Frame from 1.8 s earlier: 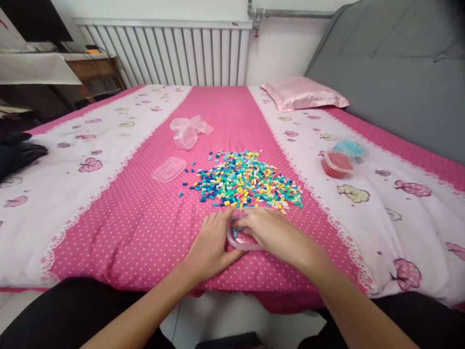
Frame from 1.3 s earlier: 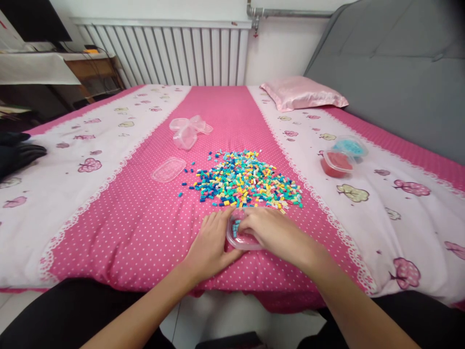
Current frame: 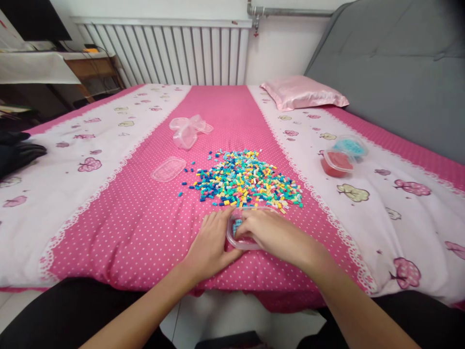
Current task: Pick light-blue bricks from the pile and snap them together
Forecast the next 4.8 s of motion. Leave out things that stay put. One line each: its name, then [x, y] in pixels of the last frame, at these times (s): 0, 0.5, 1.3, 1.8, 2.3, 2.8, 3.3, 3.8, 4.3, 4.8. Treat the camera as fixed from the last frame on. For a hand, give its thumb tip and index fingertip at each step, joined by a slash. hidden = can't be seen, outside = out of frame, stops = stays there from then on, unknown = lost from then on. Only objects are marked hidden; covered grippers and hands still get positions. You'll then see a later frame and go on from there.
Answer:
right hand: [246, 238]/[242, 247] [250, 227]/[239, 231] [247, 229]/[233, 224] [250, 230]/[234, 224] [251, 229]/[241, 231] [248, 232]/[233, 225] [248, 229]/[232, 226] [249, 232]/[240, 238] [250, 225]/[239, 226] [280, 200]/[270, 202]

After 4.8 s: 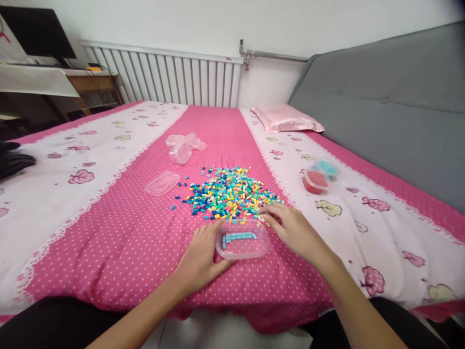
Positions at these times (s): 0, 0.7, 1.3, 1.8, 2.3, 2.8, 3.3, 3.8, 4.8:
small light-blue brick: hidden hidden hidden hidden hidden hidden hidden [226, 218] [233, 244]
left hand: [233, 255]/[228, 222] [232, 256]/[224, 225] [232, 264]/[219, 222] [218, 190]/[215, 182] unknown
right hand: [266, 214]/[258, 216] [259, 216]/[251, 226] [260, 219]/[257, 235] [278, 213]/[264, 224] [290, 216]/[270, 228] [283, 218]/[272, 235] [278, 213]/[265, 217] [229, 220]/[223, 214] [244, 242]/[237, 248]

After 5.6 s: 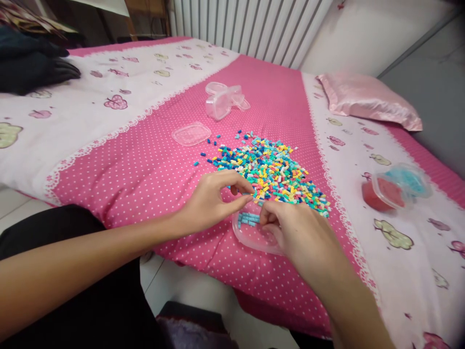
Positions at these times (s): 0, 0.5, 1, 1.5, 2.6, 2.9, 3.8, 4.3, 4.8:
small light-blue brick: hidden hidden hidden [255, 208] [258, 230] [258, 228] hidden hidden hidden
left hand: [251, 196]/[253, 195] [254, 198]/[254, 199] [254, 199]/[255, 200] [264, 215]/[258, 198] [249, 191]/[252, 208] stops
right hand: [273, 225]/[265, 228] [271, 228]/[260, 233] [271, 223]/[259, 227] [263, 212]/[250, 211] [272, 230]/[261, 231] [271, 228]/[263, 230] [273, 231]/[264, 241] [271, 226]/[258, 233] [272, 229]/[261, 238]

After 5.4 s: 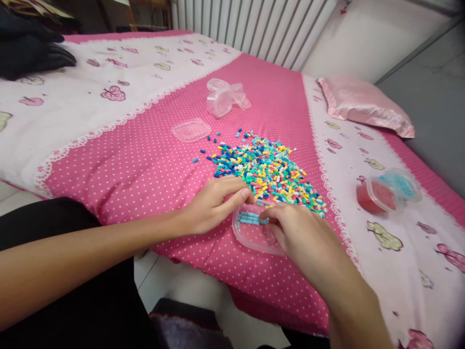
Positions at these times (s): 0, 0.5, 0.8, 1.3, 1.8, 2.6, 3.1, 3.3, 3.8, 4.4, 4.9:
right hand: [273, 223]/[258, 226] [267, 222]/[254, 232] [267, 221]/[248, 222] [269, 219]/[245, 217] [275, 223]/[264, 230] [261, 225]/[252, 234] [263, 225]/[252, 237] [262, 223]/[253, 237] [264, 222]/[248, 231] [289, 227]/[272, 229] [290, 228]/[271, 230]

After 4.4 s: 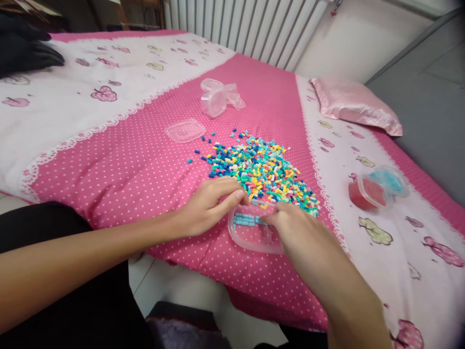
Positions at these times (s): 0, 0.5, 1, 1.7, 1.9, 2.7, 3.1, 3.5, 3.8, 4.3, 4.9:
right hand: [284, 225]/[268, 228] [285, 226]/[267, 229] [285, 223]/[270, 233] [291, 223]/[274, 231] [297, 229]/[279, 237] [297, 233]/[279, 237] [298, 235]/[280, 239] [291, 226]/[277, 235] [294, 230]/[279, 238] [292, 225]/[279, 237] [269, 220]/[258, 234]

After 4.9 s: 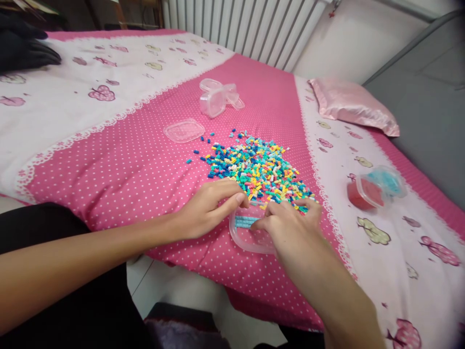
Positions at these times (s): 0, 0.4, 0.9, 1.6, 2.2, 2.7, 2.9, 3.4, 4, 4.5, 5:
clear plastic tub with rows of light-blue bricks: [257, 229] [257, 229] [257, 229] [257, 229] [257, 229] [257, 229] [257, 229] [258, 221] [244, 222] stops
left hand: [245, 195]/[246, 210] [246, 195]/[247, 211] [244, 195]/[245, 210] [243, 194]/[245, 209] [243, 194]/[245, 210] [241, 191]/[244, 204] [239, 204]/[249, 191] [254, 249]/[255, 196] [240, 245]/[236, 193] [204, 173]/[212, 164] [226, 161]/[226, 149]
right hand: [268, 221]/[257, 235] [268, 222]/[255, 234] [249, 219]/[241, 228] [244, 222]/[239, 232] [244, 225]/[240, 241] [286, 212]/[260, 216] [312, 196]/[295, 190] [293, 202]/[282, 195] [277, 200]/[273, 187] [274, 203]/[272, 189] [270, 203]/[271, 189]

